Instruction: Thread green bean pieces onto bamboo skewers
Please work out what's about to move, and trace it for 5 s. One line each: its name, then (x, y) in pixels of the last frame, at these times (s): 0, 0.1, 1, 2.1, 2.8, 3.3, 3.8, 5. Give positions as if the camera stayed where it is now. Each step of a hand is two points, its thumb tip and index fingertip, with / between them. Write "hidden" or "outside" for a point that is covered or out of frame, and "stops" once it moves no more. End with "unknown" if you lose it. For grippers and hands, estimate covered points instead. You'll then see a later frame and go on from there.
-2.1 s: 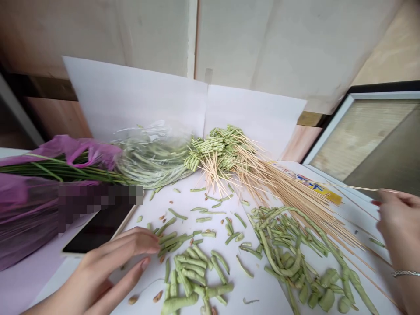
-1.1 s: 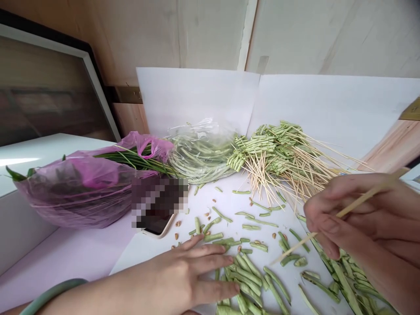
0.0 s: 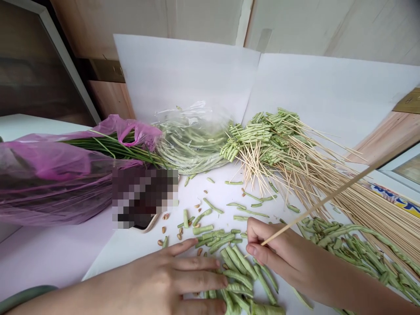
bamboo skewer: (318, 205) (318, 205) (312, 203) (317, 196) (306, 183) (285, 190) (286, 191) (281, 189)
left hand: outside/(228, 312) outside/(226, 311) outside/(229, 309) outside outside outside outside/(231, 276) outside
right hand: (247, 244)/(261, 258) (248, 246)/(260, 259) (244, 238)/(261, 255) (238, 241)/(254, 258) (232, 248)/(249, 264) (228, 246)/(245, 258) (230, 242)/(251, 255) (231, 244)/(250, 260)

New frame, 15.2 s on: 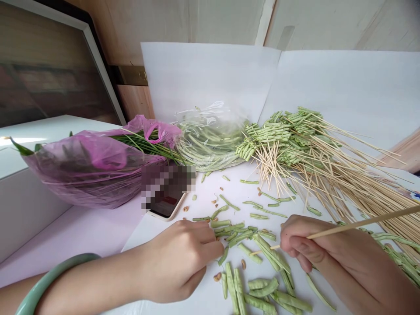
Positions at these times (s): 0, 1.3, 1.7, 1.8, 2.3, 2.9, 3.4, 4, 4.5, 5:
bamboo skewer: (341, 228) hidden (330, 280) (327, 273) (339, 217) (328, 222) (325, 217) (318, 215) (311, 222) (311, 237)
green bean piece: (273, 253) hidden (257, 289) (256, 289) (265, 269) (262, 241) (260, 228) (266, 226) (261, 227) (253, 237)
green bean piece: (267, 255) hidden (250, 294) (248, 291) (256, 270) (249, 241) (247, 229) (254, 226) (248, 226) (242, 235)
green bean piece: (250, 254) (226, 282) (226, 283) (225, 283) (236, 276) (220, 242) (216, 231) (224, 228) (219, 225) (214, 229)
green bean piece: hidden hidden hidden hidden hidden (217, 246) (217, 237) (214, 229) (214, 232) (213, 234)
left hand: (202, 257)/(213, 266) (219, 287)/(230, 276) (218, 283)/(229, 279) (218, 284)/(226, 281) (216, 279)/(233, 266) (230, 280)/(229, 236) (226, 258)/(225, 232) (221, 232)/(211, 207) (221, 232)/(214, 211) (221, 239)/(214, 218)

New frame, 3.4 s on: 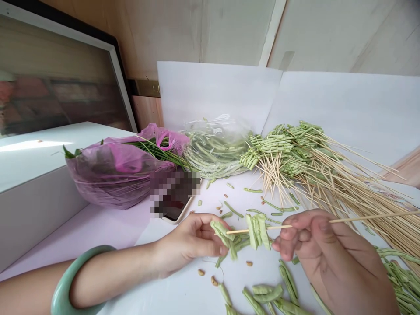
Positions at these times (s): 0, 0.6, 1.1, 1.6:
bamboo skewer: (322, 222) (316, 221) (310, 227) (310, 240)
green bean piece: (264, 231) (269, 230) (264, 231) (258, 240)
green bean piece: (224, 240) (220, 232) (220, 235) (220, 236)
left hand: (232, 258)/(230, 236) (228, 234)/(218, 212) (227, 234)/(220, 215) (228, 241)/(220, 221)
right hand: (315, 218)/(297, 231) (313, 214)/(298, 226) (312, 224)/(294, 232) (303, 236)/(287, 246)

